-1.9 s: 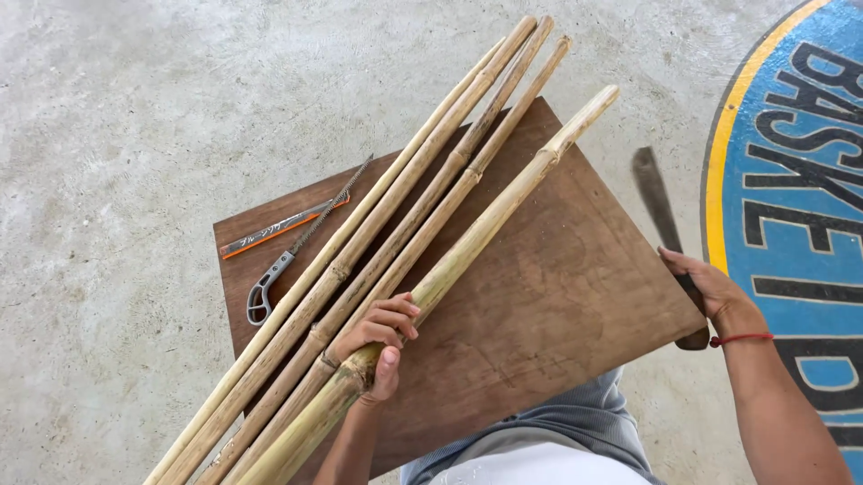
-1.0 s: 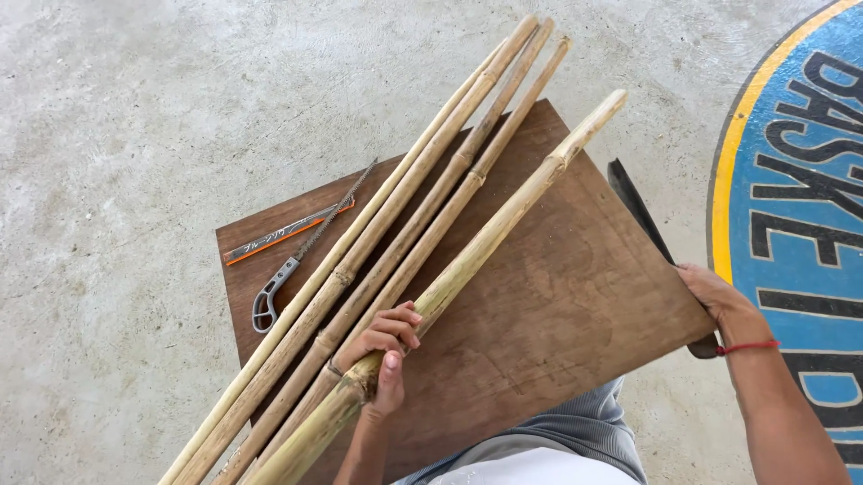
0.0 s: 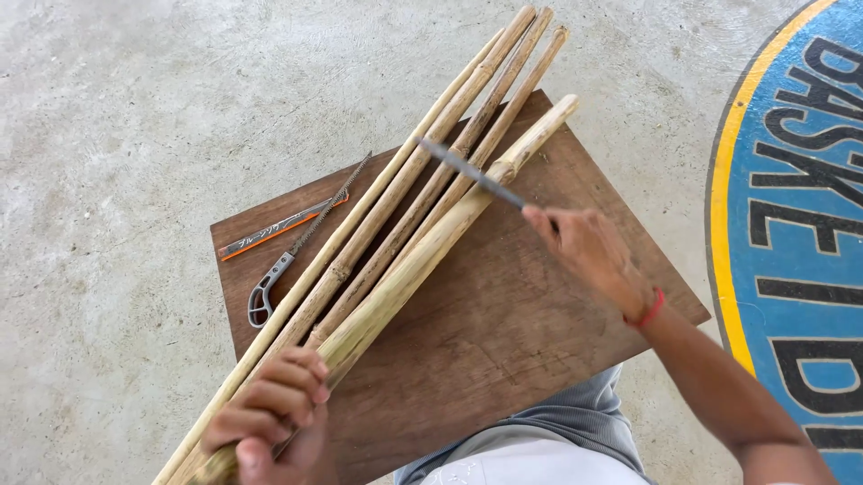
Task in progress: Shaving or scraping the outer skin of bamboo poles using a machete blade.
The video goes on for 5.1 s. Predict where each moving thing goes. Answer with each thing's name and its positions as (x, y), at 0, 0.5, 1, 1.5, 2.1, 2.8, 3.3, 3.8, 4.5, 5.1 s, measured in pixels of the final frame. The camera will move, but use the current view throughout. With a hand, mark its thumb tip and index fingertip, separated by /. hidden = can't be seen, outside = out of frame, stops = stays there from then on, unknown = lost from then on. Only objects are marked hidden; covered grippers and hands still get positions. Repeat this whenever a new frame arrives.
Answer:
thick greenish bamboo pole: (391, 295) (388, 298) (391, 288) (428, 296) (436, 292) (401, 291) (361, 293) (294, 281) (287, 278) (274, 265)
machete with dark handle: (514, 201) (513, 185) (502, 190) (514, 187) (558, 154) (546, 161) (550, 158) (531, 167) (527, 154) (554, 164)
left hand: (247, 450)/(286, 435) (284, 436)/(314, 419) (291, 460)/(317, 438) (400, 466)/(391, 454) outside/(370, 463) (345, 448)/(339, 438) (281, 415)/(258, 372) (141, 405)/(166, 342) (115, 408)/(139, 350) (98, 373)/(116, 344)
right hand: (529, 219)/(554, 243) (528, 198)/(562, 234) (517, 211)/(549, 231) (539, 197)/(570, 229) (567, 177)/(603, 209) (553, 174)/(579, 211) (561, 158)/(588, 193) (534, 185)/(543, 209) (526, 165)/(534, 200) (559, 149)/(548, 173)

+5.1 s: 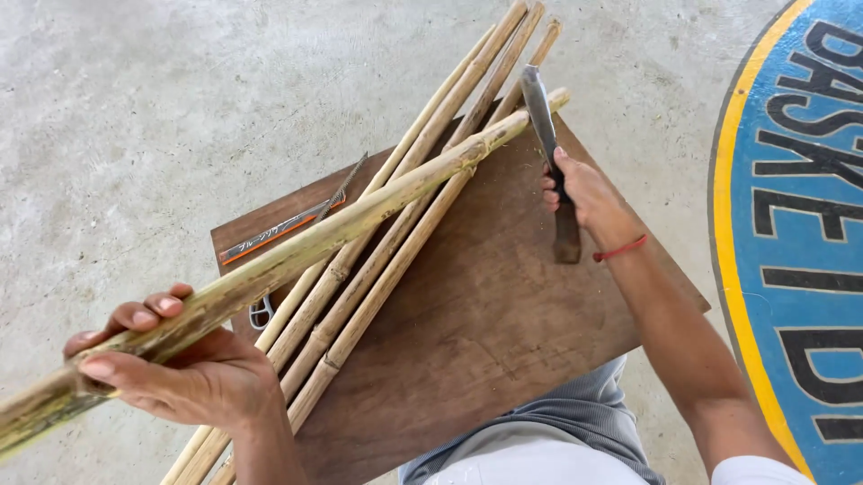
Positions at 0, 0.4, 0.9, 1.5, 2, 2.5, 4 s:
thick greenish bamboo pole: (276, 267) (284, 285) (285, 285) (295, 302) (315, 285) (327, 287) (347, 291)
machete with dark handle: (554, 162) (497, 198) (504, 176) (481, 204) (468, 199) (469, 214) (481, 180)
left hand: (108, 373)/(125, 346) (134, 380)/(144, 362) (144, 375)/(145, 355) (163, 393)/(153, 378) (154, 405)/(165, 389) (172, 418)/(179, 402) (146, 473)/(200, 463)
right hand: (559, 147)/(548, 171) (501, 198)/(503, 228) (507, 172)/(510, 201) (489, 221)/(498, 221) (478, 225)/(497, 229) (492, 209)/(503, 221) (498, 196)/(516, 205)

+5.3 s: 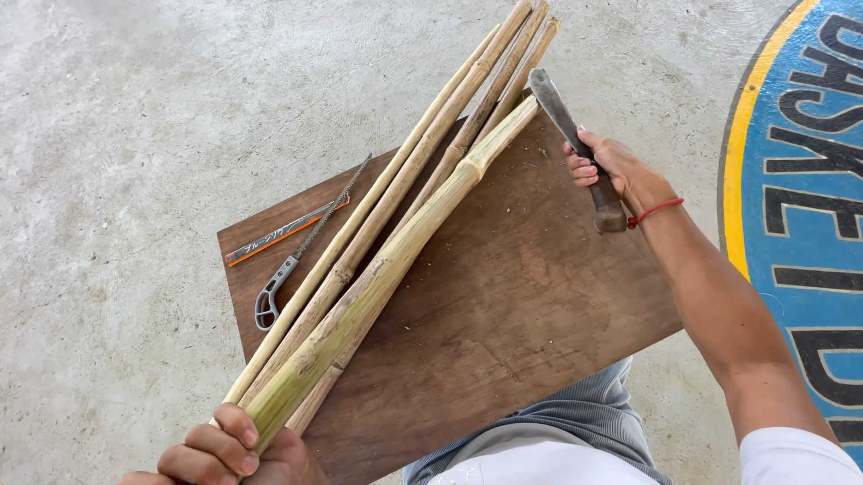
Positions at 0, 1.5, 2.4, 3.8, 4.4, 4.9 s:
thick greenish bamboo pole: (371, 290) (351, 291) (344, 290) (360, 290) (367, 289) (352, 284)
machete with dark handle: (578, 145) (517, 186) (533, 156) (549, 175) (521, 217) (534, 183)
left hand: (157, 468)/(199, 481) (180, 412)/(212, 429) (193, 387)/(212, 408) (225, 372)/(226, 389) (226, 374)/(232, 392) (218, 362)/(233, 379)
right hand: (579, 129)/(571, 150) (524, 163)/(516, 200) (529, 151)/(524, 183) (545, 172)/(542, 210) (528, 186)/(529, 225) (538, 173)/(540, 208)

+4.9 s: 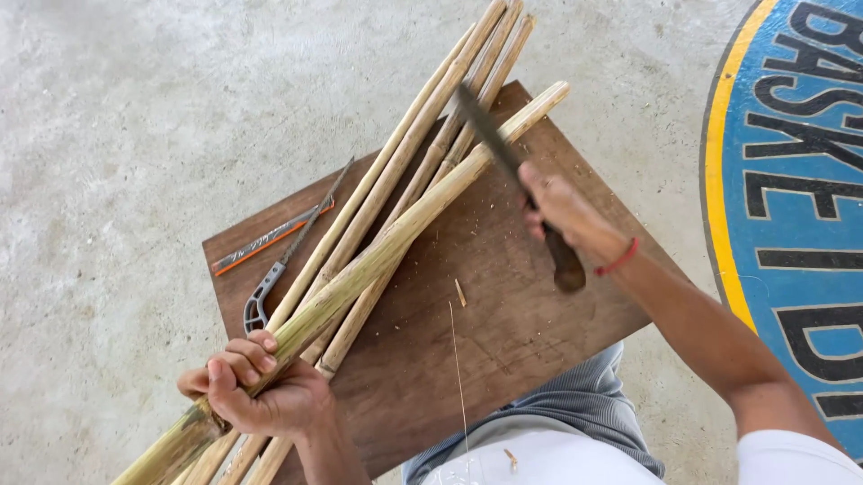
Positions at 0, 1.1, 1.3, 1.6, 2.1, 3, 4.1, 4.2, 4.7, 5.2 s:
thick greenish bamboo pole: (344, 286) (324, 297) (322, 298) (324, 293) (324, 301) (344, 292) (353, 282) (342, 290) stops
machete with dark handle: (519, 182) (535, 178) (534, 186) (531, 173) (535, 186) (500, 195) (493, 199) (489, 208) (520, 173) (517, 173)
left hand: (212, 366)/(228, 383) (190, 383)/(222, 370) (178, 394)/(201, 375) (189, 386)/(216, 371) (184, 387)/(218, 373) (210, 406)/(234, 379) (218, 371)/(206, 375) (219, 368)/(216, 373) (223, 383)/(198, 360) (212, 396)/(185, 386)
right hand: (523, 172)/(526, 206) (531, 170)/(529, 206) (542, 172)/(539, 208) (531, 168)/(533, 205) (536, 172)/(536, 208) (511, 208)/(530, 225) (501, 210)/(525, 228) (498, 222)/(520, 232) (522, 180)/(542, 197) (524, 185)/(543, 202)

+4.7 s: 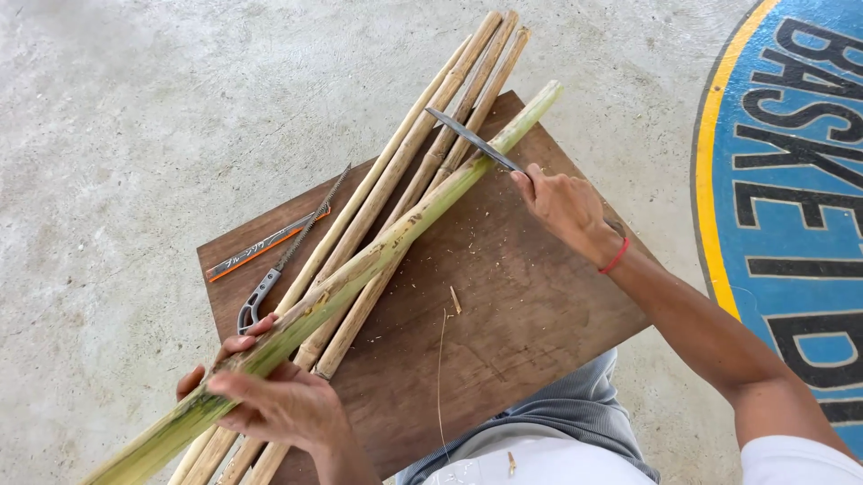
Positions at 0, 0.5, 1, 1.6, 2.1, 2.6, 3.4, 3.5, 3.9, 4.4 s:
machete with dark handle: (516, 171) (513, 172) (498, 195) (536, 173) (537, 187) (535, 188) (516, 198) (511, 187) (539, 173) (543, 155)
left hand: (217, 383)/(191, 359) (206, 396)/(178, 385) (201, 404)/(178, 392) (202, 416)/(190, 401) (197, 407)/(174, 394) (201, 407)/(179, 391) (221, 405)/(200, 399) (228, 399)/(202, 393) (208, 403)/(188, 392) (114, 457)/(136, 455)
right hand: (518, 178)/(538, 195) (521, 183)/(539, 200) (506, 206)/(531, 221) (537, 161)/(540, 181) (533, 172)/(535, 195) (535, 170)/(538, 192) (520, 172)/(524, 191) (514, 172)/(519, 192) (526, 174)/(529, 193) (539, 176)/(556, 191)

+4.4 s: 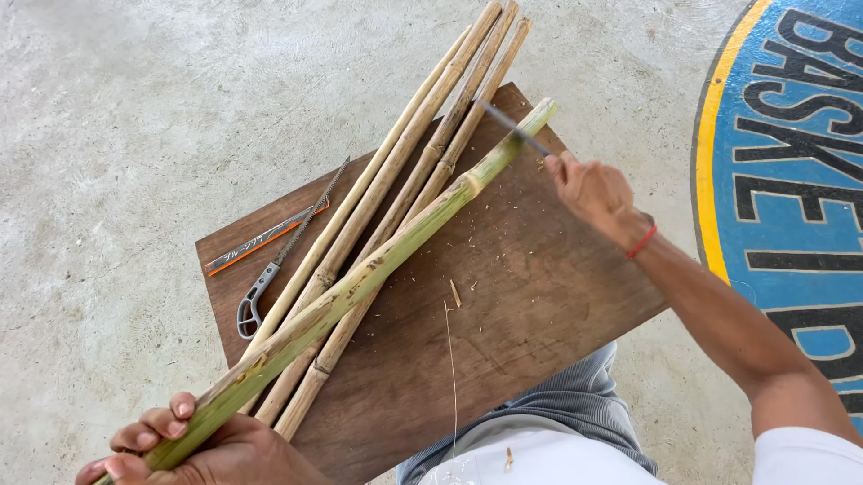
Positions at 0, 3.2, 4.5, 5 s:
thick greenish bamboo pole: (337, 299) hidden (357, 303) (369, 305)
machete with dark handle: (545, 154) (581, 161) (516, 181) (518, 206)
right hand: (541, 175)/(558, 190) (577, 177)/(597, 201) (525, 192)/(545, 212) (521, 215)/(541, 218)

